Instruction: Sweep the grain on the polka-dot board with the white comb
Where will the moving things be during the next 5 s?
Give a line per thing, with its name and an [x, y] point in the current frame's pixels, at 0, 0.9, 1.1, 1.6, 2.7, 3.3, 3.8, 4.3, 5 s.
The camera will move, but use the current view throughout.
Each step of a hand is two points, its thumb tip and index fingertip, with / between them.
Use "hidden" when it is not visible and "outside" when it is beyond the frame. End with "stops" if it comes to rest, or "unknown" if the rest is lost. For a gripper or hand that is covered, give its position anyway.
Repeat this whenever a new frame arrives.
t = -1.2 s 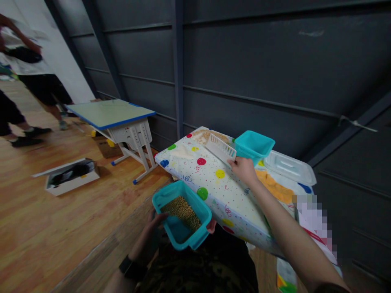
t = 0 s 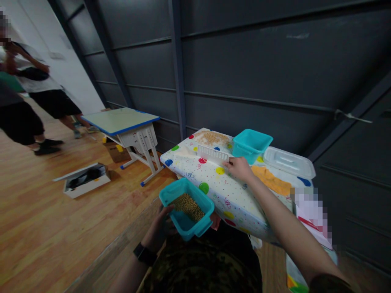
white plastic comb: [214, 155] [205, 164] [206, 165] [215, 162] [216, 145] [217, 145] [217, 146] [214, 150] [215, 149]
right hand: [225, 162]/[227, 167] [217, 174]/[223, 181] [217, 177]/[224, 185] [221, 175]/[229, 184] [227, 153]/[229, 158] [228, 154]/[230, 159] [228, 155]/[229, 160] stops

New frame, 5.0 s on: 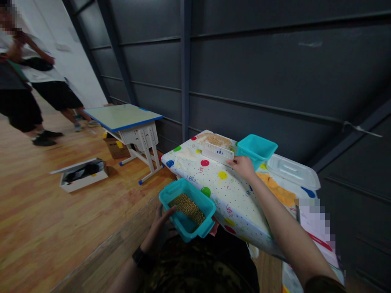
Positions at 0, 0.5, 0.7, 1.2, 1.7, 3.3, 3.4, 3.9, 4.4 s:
white plastic comb: [218, 153] [217, 156] [219, 152] [217, 158] [221, 156] [210, 154] [207, 154] [199, 157] [220, 146]
right hand: [228, 160]/[230, 167] [228, 162]/[230, 169] [229, 160]/[231, 168] [224, 163]/[230, 169] [230, 165]/[235, 173] [217, 169]/[216, 172] [214, 167]/[214, 171] [201, 171]/[202, 173] [220, 161]/[220, 163]

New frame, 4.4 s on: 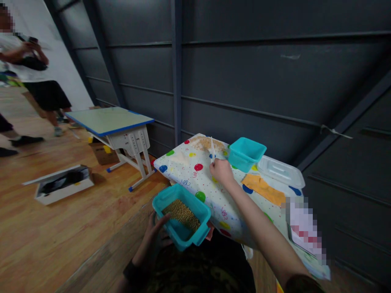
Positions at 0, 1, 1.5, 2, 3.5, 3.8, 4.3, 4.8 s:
white plastic comb: [213, 150] [198, 154] [191, 149] [186, 151] [210, 149] [208, 150] [205, 151] [204, 150]
right hand: [213, 164]/[214, 167] [199, 167]/[200, 169] [192, 163]/[193, 165] [190, 162]/[191, 165] [214, 160]/[214, 164] [212, 161]/[213, 165] stops

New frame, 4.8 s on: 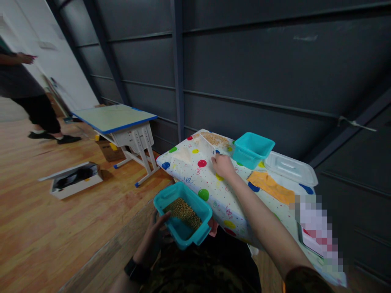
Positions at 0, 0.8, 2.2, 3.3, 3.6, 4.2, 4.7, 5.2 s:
white plastic comb: [208, 146] [205, 146] [201, 143] [209, 141] [205, 145] [216, 142] [221, 142] [216, 142]
teal tub holding yellow beans: [183, 214] [183, 214] hidden [186, 222] stops
right hand: [214, 158]/[215, 160] [209, 157]/[209, 161] [205, 154]/[206, 158] [209, 153]/[208, 158] [207, 155]/[206, 161] [218, 151]/[217, 155] [222, 152]/[221, 156] [218, 153]/[218, 157]

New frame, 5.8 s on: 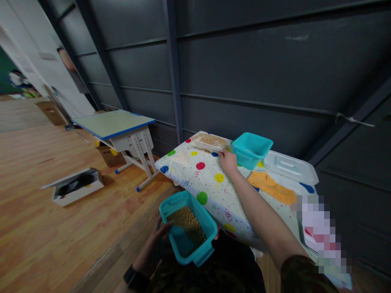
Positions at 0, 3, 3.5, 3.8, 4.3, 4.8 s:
white plastic comb: [208, 146] [209, 161] [216, 159] [219, 173] [237, 186] [237, 185]
teal tub holding yellow beans: [188, 226] [191, 225] [194, 225] [196, 225] stops
right hand: [221, 152]/[219, 152] [223, 163]/[217, 163] [229, 167]/[225, 168] [234, 183]/[230, 186] [249, 205]/[246, 205] [248, 201]/[249, 215]

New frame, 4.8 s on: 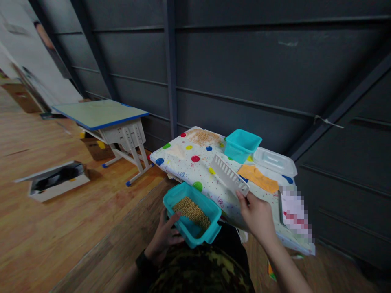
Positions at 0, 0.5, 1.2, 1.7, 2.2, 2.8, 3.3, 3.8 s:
white plastic comb: [229, 176] [220, 178] [215, 172] [223, 160] [212, 176] [216, 157] [213, 163] [211, 173]
teal tub holding yellow beans: [192, 214] [187, 211] [183, 206] stops
left hand: [181, 209]/[171, 203] [176, 206]/[169, 203] [174, 203]/[165, 199] stops
right hand: [238, 190]/[238, 202] [232, 190]/[234, 202] [225, 186]/[227, 197] [230, 175]/[230, 184] [221, 189]/[225, 203] [225, 166]/[226, 173] [223, 175]/[225, 186] [221, 182]/[231, 197]

